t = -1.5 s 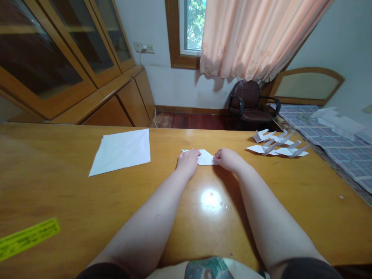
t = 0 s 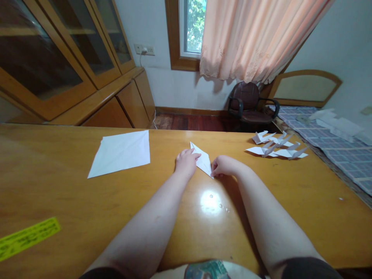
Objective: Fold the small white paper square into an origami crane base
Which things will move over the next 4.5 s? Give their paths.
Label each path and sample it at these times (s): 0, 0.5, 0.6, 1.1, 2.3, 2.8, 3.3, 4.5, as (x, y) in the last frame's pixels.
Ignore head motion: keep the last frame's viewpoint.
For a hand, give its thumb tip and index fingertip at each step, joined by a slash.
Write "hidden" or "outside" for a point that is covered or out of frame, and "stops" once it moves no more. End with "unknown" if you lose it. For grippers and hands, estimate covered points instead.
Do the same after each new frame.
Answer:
white folded origami paper: (202, 160) (203, 166) (203, 165) (187, 156) stops
left hand: (197, 159)/(200, 155) (201, 162)/(204, 165) (203, 162)/(206, 160) (203, 162)/(202, 162) stops
right hand: (213, 177)/(215, 176) (213, 159)/(207, 156) (213, 160)/(207, 158) (215, 161)/(210, 162) (206, 164)/(205, 163) (206, 165)/(206, 163) (206, 164)/(207, 164) (213, 160)/(216, 161)

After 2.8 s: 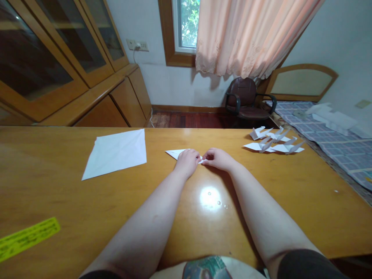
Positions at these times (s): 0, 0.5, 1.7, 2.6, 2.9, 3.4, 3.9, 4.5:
white folded origami paper: (181, 154) (181, 154) (183, 154) (181, 154) (196, 158) stops
right hand: (204, 163)/(203, 161) (203, 162)/(205, 161) (211, 157)/(214, 158) (204, 160)/(204, 160) (203, 162)/(202, 160) (212, 159)/(212, 158) (206, 160)/(204, 158) (201, 163)/(202, 158)

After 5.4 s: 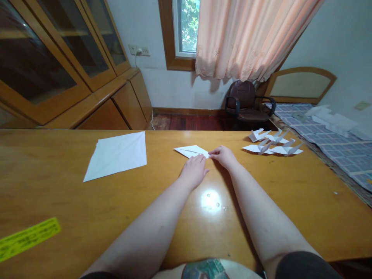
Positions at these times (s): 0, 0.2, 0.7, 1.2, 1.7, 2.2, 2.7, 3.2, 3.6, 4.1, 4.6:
white folded origami paper: (193, 151) (194, 151) (196, 152) (194, 152) (194, 152) (196, 152) (197, 152) (199, 161) stops
left hand: (207, 169)/(205, 158) (207, 169)/(202, 155) (202, 164)/(192, 150) (190, 155)/(178, 147) (184, 153)/(175, 144) (185, 153)/(183, 148) (194, 157)/(194, 153) (197, 161)/(197, 159) (199, 162)/(198, 156) (197, 161)/(200, 155) (198, 161)/(201, 155)
right hand: (210, 156)/(209, 154) (210, 156)/(209, 153) (210, 156)/(209, 154) (210, 156)/(209, 154) (209, 157)/(209, 154) (213, 152)/(211, 151) (203, 158)/(202, 152) (202, 166)/(204, 162) (202, 162)/(204, 160) (202, 160)/(202, 159) (201, 169)/(204, 164)

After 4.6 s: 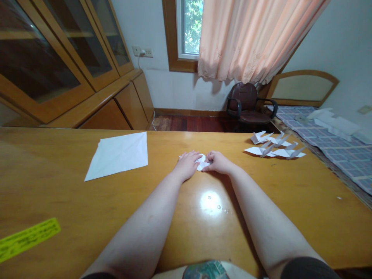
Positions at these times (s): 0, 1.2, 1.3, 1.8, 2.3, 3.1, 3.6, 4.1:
white folded origami paper: (201, 162) (203, 162) (203, 163) (205, 163) (206, 163) (200, 160) (201, 161) (203, 153)
left hand: (199, 163)/(203, 157) (201, 169)/(205, 159) (201, 168)/(206, 161) (201, 167)/(206, 161) (201, 166)/(206, 160) (201, 165)/(195, 151) (202, 166)/(200, 151) (193, 158)/(198, 154)
right hand: (202, 171)/(206, 165) (207, 168)/(210, 164) (210, 167)/(212, 162) (218, 168)/(218, 163) (221, 168)/(218, 163) (204, 164)/(202, 155) (205, 163)/(204, 157) (213, 154)/(211, 154)

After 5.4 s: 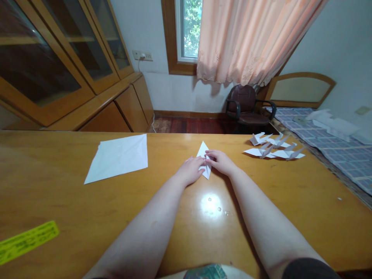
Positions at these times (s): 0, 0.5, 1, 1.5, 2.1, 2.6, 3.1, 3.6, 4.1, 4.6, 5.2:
white folded origami paper: (204, 160) (202, 156) (202, 156) (202, 157) (203, 158) (204, 161) (205, 164) (210, 164) (210, 162) (207, 158) (202, 157)
left hand: (204, 169)/(208, 164) (203, 169)/(203, 156) (203, 170)/(203, 156) (205, 171)/(203, 156) (205, 168)/(204, 157) (201, 165)/(201, 154) (196, 163)/(203, 156) (205, 167)/(210, 162) (202, 173)/(207, 154) (206, 173)/(204, 151) (205, 169)/(199, 146)
right hand: (206, 160)/(204, 157) (210, 156)/(207, 156) (207, 174)/(201, 156) (208, 168)/(206, 165) (213, 162)/(206, 155) (210, 158)/(206, 158) (210, 159)/(207, 159) (213, 156)/(212, 151) (216, 152)/(218, 142) (208, 159)/(208, 160) (203, 164)/(202, 164)

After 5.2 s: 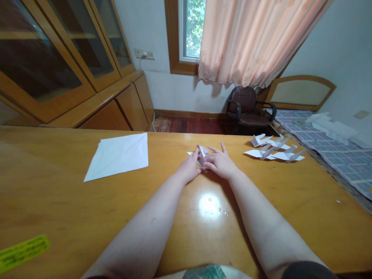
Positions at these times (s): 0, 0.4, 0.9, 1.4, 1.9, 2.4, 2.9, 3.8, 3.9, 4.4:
left hand: (205, 169)/(200, 146) (205, 166)/(196, 144) (203, 166)/(190, 142) (202, 163)/(190, 141) (202, 164)/(190, 142) (198, 163)/(189, 142) (201, 165)/(192, 143) (201, 164)/(204, 163) (201, 165)/(204, 163) (197, 163)/(201, 162)
right hand: (203, 164)/(203, 164) (203, 166)/(203, 166) (203, 169)/(203, 167) (204, 166)/(202, 165) (203, 164)/(202, 162) (204, 163)/(204, 164) (205, 162)/(202, 155) (215, 160)/(211, 160) (217, 155)/(215, 154) (215, 166)/(215, 159)

